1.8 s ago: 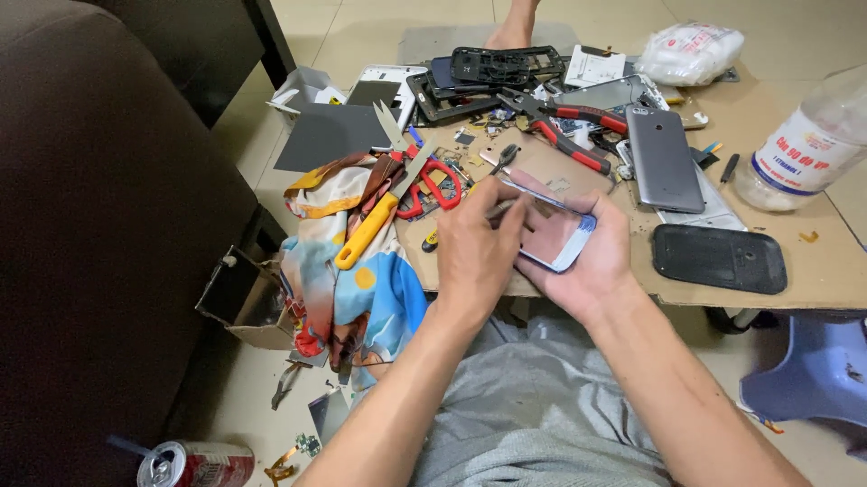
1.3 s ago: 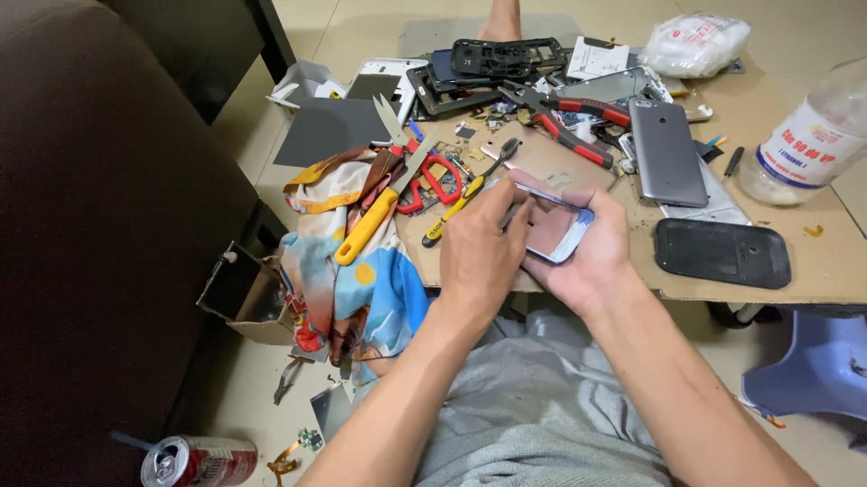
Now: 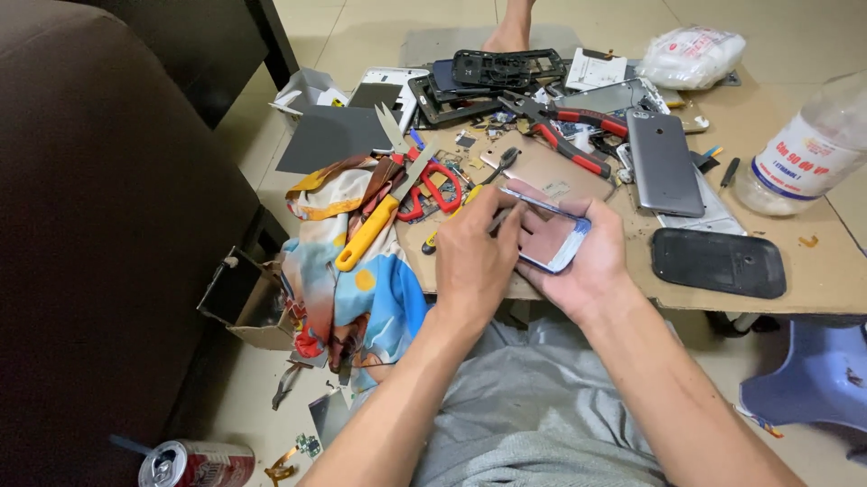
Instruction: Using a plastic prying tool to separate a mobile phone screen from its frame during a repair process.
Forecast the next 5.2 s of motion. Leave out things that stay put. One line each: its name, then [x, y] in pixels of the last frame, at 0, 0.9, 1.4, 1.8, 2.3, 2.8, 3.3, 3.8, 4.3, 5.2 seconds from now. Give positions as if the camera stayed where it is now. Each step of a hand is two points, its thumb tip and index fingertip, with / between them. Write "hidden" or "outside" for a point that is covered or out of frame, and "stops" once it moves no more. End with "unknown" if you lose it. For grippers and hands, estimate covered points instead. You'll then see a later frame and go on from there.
left hand: [516, 213]/[517, 207] [521, 212]/[521, 207] [518, 209]/[515, 207] [520, 212]/[519, 209] [517, 211]/[517, 209] [514, 210]/[513, 207] [530, 216]/[527, 213] [514, 206]/[511, 204] [536, 219]/[535, 214] [542, 217]/[541, 214]
right hand: [571, 204]/[512, 181] [571, 203]/[517, 182] [572, 204]/[518, 181] [572, 201]/[515, 180] [569, 205]/[516, 184] [565, 204]/[517, 186] [566, 207]/[525, 188] [562, 201]/[519, 187] [572, 191]/[512, 182] [560, 197]/[527, 200]

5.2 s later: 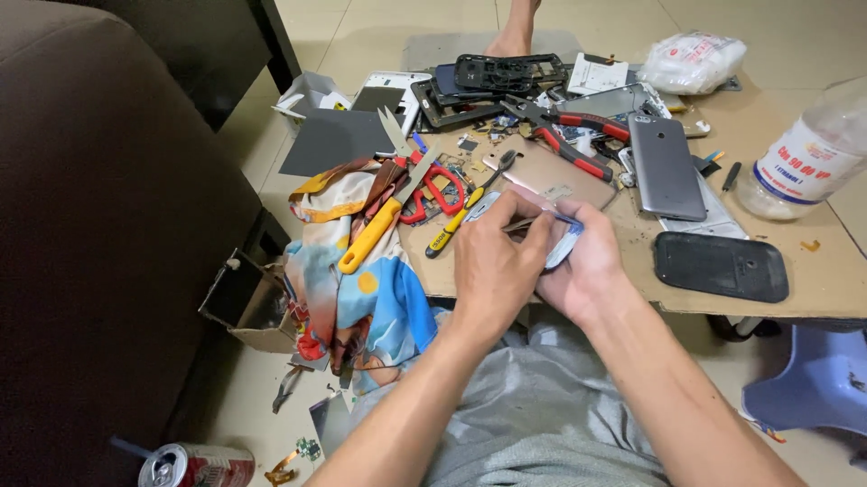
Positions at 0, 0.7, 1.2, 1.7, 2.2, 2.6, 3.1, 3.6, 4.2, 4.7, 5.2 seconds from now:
phone front glass with blue-white border: [528, 226] [531, 230] [532, 229] [532, 231] [528, 225] [526, 225] [559, 206] [565, 211] [550, 223] stops
metal tweezers: [518, 226] [505, 215] [507, 217] [509, 217] [520, 223] [526, 229] [459, 214] [480, 232] [503, 252] hidden hidden
yellow-handled knife: [387, 214] [387, 214] [387, 214] [387, 214] [387, 214] [387, 214] [387, 214] [387, 214] [390, 211] [490, 256] [467, 277]
left hand: [547, 221]/[546, 218] [544, 214]/[542, 212] [543, 216]/[541, 215] [552, 219]/[550, 216] [550, 216]/[551, 215] [559, 229]/[555, 223] [493, 194]/[484, 198] [532, 247]/[512, 232] [410, 183]/[413, 164] [531, 225]/[529, 221] [558, 225]/[544, 234]
right hand: [565, 201]/[531, 203] [563, 192]/[529, 191] [565, 194]/[536, 197] [563, 200]/[540, 204] [564, 196]/[531, 188] [564, 199]/[526, 185] [584, 192]/[564, 176] [591, 193]/[585, 184] [612, 191]/[558, 187] [632, 179]/[551, 178] [614, 182]/[548, 180]

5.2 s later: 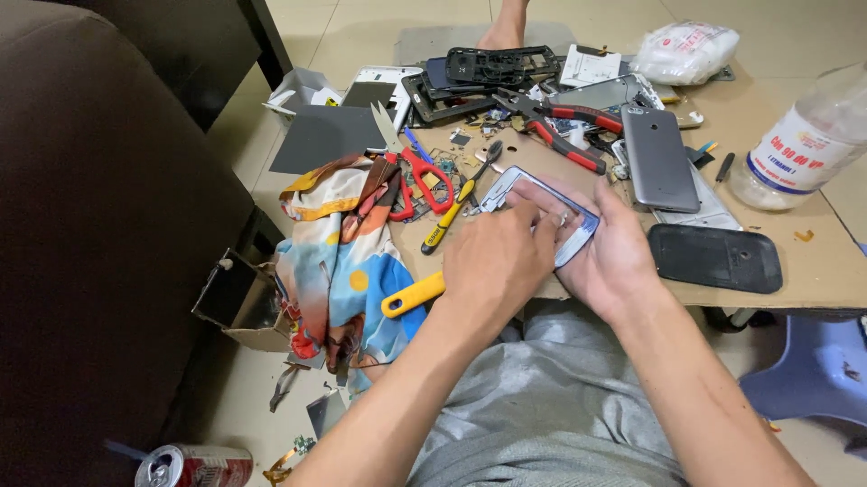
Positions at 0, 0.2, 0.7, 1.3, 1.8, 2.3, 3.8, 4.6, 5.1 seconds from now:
yellow-handled knife: [458, 275] [456, 272] [451, 263] [454, 259] [459, 257] [462, 260] stops
left hand: [549, 220]/[536, 229] [545, 212]/[529, 221] [536, 208]/[520, 207] [532, 218]/[516, 204] [540, 222]/[517, 219] [548, 221]/[516, 210] [550, 232]/[542, 240] [553, 224]/[536, 224] [553, 230]/[540, 231]
right hand: [606, 176]/[540, 175] [605, 172]/[539, 172] [596, 178]/[543, 182] [595, 180]/[550, 186] [599, 177]/[545, 181] [596, 177]/[565, 200] [627, 177]/[546, 179] stops

